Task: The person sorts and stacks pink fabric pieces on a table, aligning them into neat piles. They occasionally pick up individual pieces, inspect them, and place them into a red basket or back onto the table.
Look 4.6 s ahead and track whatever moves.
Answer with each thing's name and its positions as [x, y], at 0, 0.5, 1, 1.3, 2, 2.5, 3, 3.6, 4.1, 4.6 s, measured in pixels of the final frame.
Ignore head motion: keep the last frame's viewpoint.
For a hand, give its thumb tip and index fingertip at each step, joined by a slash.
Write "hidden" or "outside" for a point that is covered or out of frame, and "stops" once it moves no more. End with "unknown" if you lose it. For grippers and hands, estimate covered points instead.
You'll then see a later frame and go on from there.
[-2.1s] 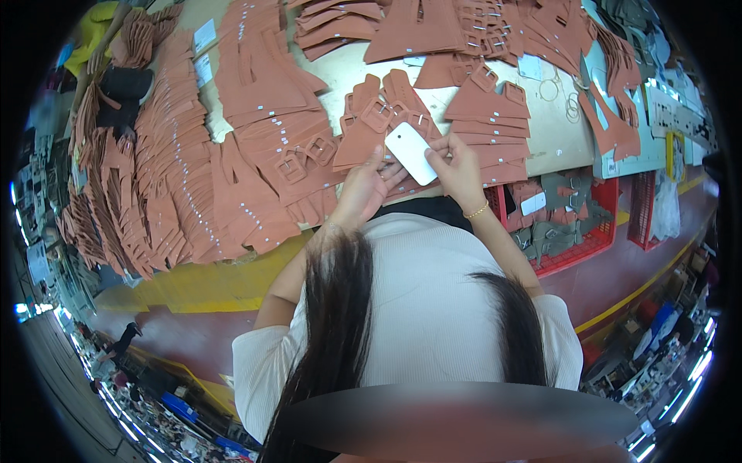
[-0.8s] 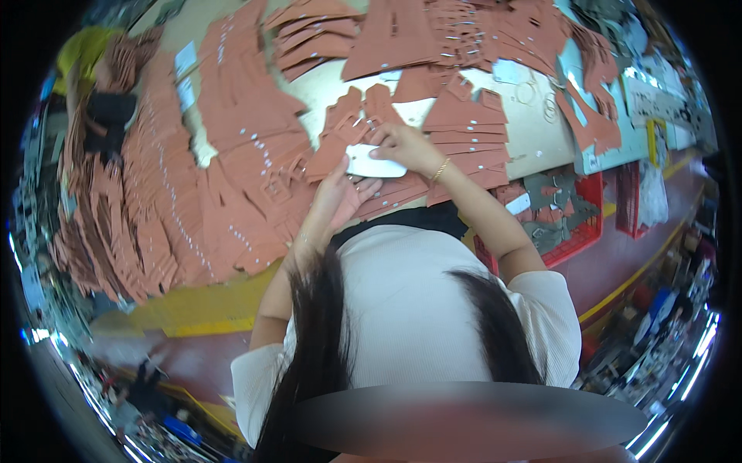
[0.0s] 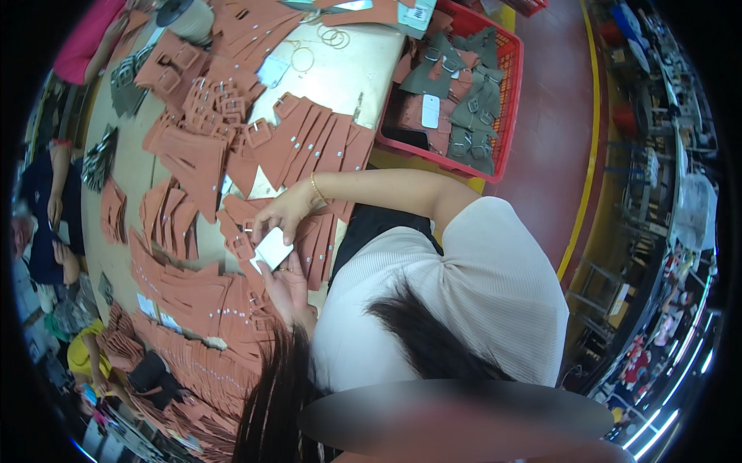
fanned pink fabric pieces with two buckles: [311, 148] [311, 148] [311, 148] [310, 148] [316, 143] [286, 117] [318, 122] [286, 128] stops
left hand: [255, 263]/[265, 244] [258, 263]/[269, 245] [266, 261]/[281, 242] [288, 259]/[313, 255] [352, 183]/[312, 145] [335, 196]/[309, 167] [343, 189]/[299, 146] [243, 168]/[248, 130] [257, 180]/[248, 130] [250, 163]/[220, 124]
right hand: [287, 249]/[259, 243] [278, 246]/[260, 236] [268, 242]/[263, 229] [272, 120]/[282, 97] [318, 127]/[349, 122] [280, 172]/[284, 148] [358, 113]/[352, 96] [274, 165]/[256, 140] [260, 150]/[261, 136] [232, 138]/[236, 136]

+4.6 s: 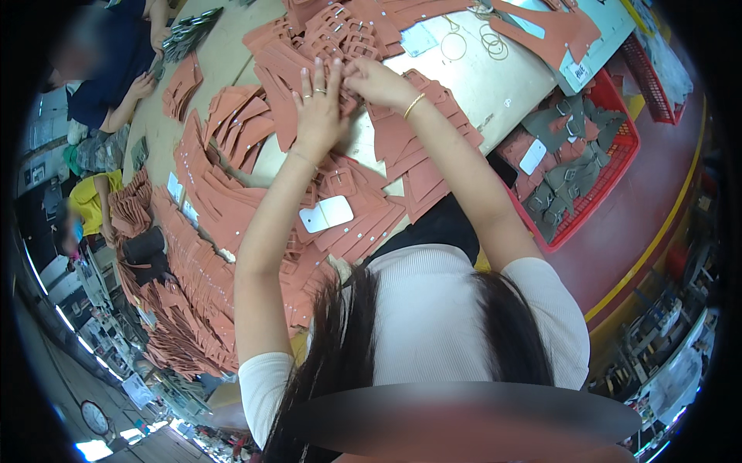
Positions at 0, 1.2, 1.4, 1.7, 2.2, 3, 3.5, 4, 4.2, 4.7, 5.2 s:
thick stack of pink buckled fabric pieces: [313, 60] [307, 48] [292, 46] [282, 46] [324, 39] [321, 43] [322, 40] [311, 43] [295, 47] [293, 41] [271, 72]
left hand: [350, 112]/[340, 61] [293, 72]/[286, 39] [277, 63]/[272, 31] [267, 58]/[269, 25] [313, 72]/[302, 37] [321, 79]/[302, 43] [318, 79]/[299, 43] [299, 65]/[286, 35] [271, 60]/[266, 33] [277, 49]/[278, 23] [275, 25]/outside
right hand: [345, 81]/[349, 79] [362, 37]/[366, 39] [370, 61]/[376, 57] [382, 53]/[399, 41] [369, 43]/[389, 42] [347, 45]/[354, 44] [340, 44]/[358, 38] [326, 33]/[329, 29] [297, 33]/[310, 29] [303, 25]/[320, 27] [306, 14]/[302, 10]

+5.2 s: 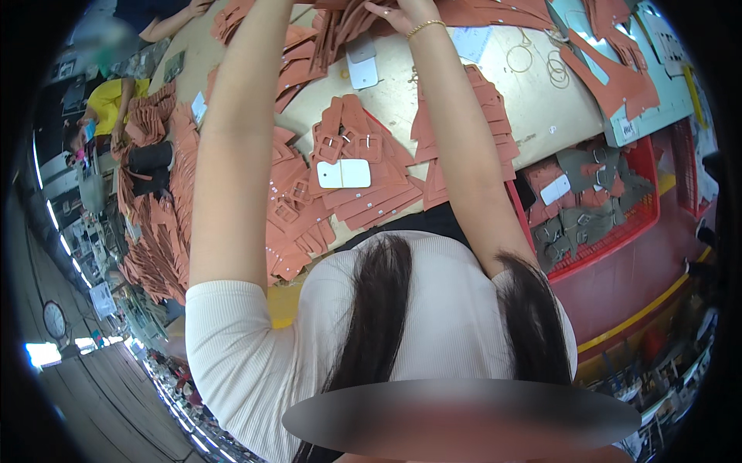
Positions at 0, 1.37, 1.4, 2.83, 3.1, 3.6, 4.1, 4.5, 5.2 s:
thick stack of pink buckled fabric pieces: [336, 21] [385, 16] stops
yellow plastic tray: hidden hidden hidden hidden hidden hidden hidden [696, 133] [579, 167]
bunch of white labels with red scissors: hidden hidden hidden hidden hidden hidden hidden [700, 135] [603, 171]
left hand: outside [429, 44]/[434, 12] [425, 42]/[431, 11] [457, 146]/[475, 120] [544, 152]/[566, 129] [563, 145]/[593, 136] [562, 150]/[585, 140] [566, 147]/[591, 137] [552, 181]/[619, 155]
right hand: outside [445, 34]/[430, 24] [441, 32]/[428, 22] [523, 149]/[530, 137] [602, 123]/[603, 113] [690, 115]/[696, 130] [695, 116]/[688, 114] [696, 171]/[693, 165] [620, 195]/[616, 178]

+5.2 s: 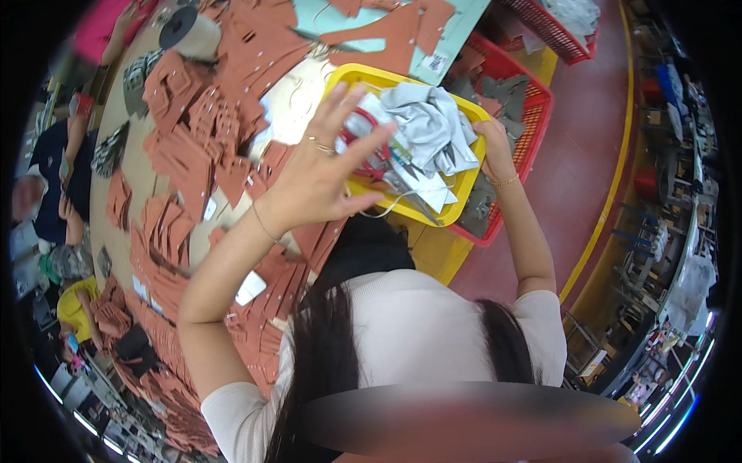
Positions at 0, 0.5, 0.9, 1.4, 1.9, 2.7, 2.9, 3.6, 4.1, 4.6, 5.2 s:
yellow plastic tray: [403, 145] [282, 232] [276, 253] [278, 249] [282, 230] [263, 234] [256, 235] [260, 238] [296, 204] [310, 165] [450, 14]
bunch of white labels with red scissors: [408, 137] [296, 232] [282, 257] [290, 255] [245, 258] [171, 231] [164, 243] [232, 261] [260, 254] [260, 251] [463, 24]
left hand: [370, 189]/[388, 120] [312, 260]/[340, 213] [306, 277]/[318, 252] [315, 280]/[332, 251] [289, 247]/[291, 180] [172, 219]/[191, 147] [162, 222]/[182, 149] [265, 250]/[280, 168] [313, 246]/[303, 170] [300, 187]/[260, 143] [336, 233]/[317, 208]
right hand: [474, 124]/[460, 113] [354, 166]/[335, 154] [341, 199]/[320, 188] [341, 197]/[319, 187] [336, 140]/[324, 142] [300, 130]/[285, 131] [297, 131]/[285, 134] [329, 154]/[312, 147] [361, 142]/[345, 137] [384, 116]/[363, 107] [514, 63]/[504, 47]

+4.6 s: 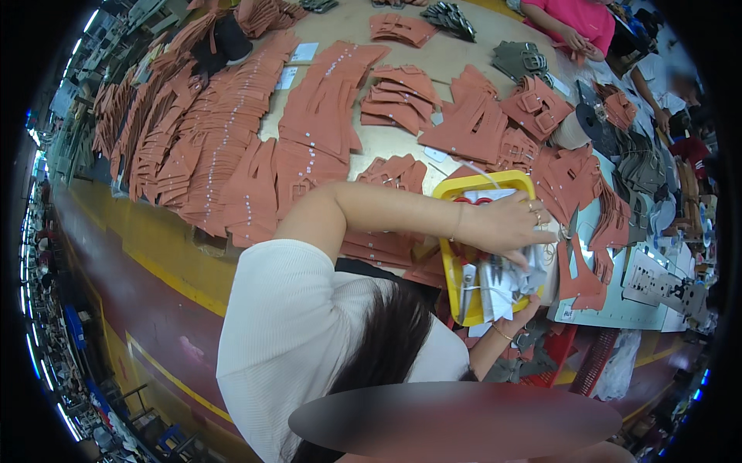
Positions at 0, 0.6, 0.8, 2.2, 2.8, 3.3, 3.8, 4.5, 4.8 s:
yellow plastic tray: [487, 247] [598, 307] [602, 332] [632, 320] stops
bunch of white labels with red scissors: [499, 264] [595, 320] [600, 339] [633, 323] stops
left hand: [521, 273]/[547, 239] [450, 287]/[470, 268] [455, 294]/[478, 282] [461, 324]/[467, 318] [377, 214]/[368, 180] [310, 178]/[304, 152] [219, 97]/[207, 82] [235, 102]/[225, 100] [232, 105]/[224, 102]
right hand: [533, 293]/[531, 274] [582, 360]/[586, 349] [580, 371]/[585, 364] [623, 316]/[619, 312] [466, 169]/[471, 153] [363, 217]/[364, 187] [373, 219]/[375, 191] [376, 222]/[379, 194] [371, 225]/[375, 198]

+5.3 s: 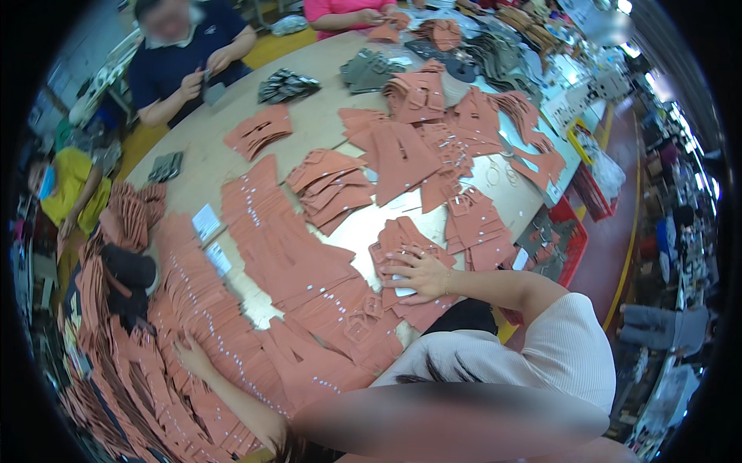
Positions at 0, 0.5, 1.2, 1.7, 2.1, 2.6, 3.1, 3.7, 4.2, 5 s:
left hand: [186, 332]/[174, 336] [182, 331]/[163, 336] [155, 344]/[134, 357] [127, 436]/outside [111, 410]/[116, 443] [121, 356]/[108, 374] [115, 362]/[110, 371] [104, 408]/[104, 408] [114, 401]/[109, 405] [114, 398]/[109, 426]

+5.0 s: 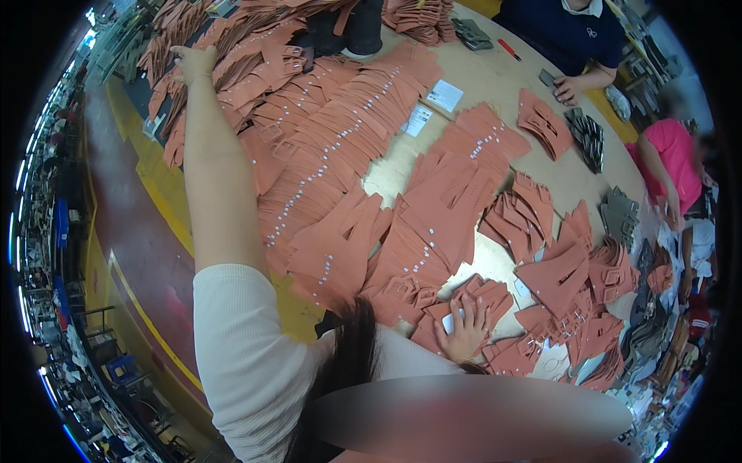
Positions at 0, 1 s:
left hand: [210, 47]/[173, 50] [275, 95]/[253, 85]

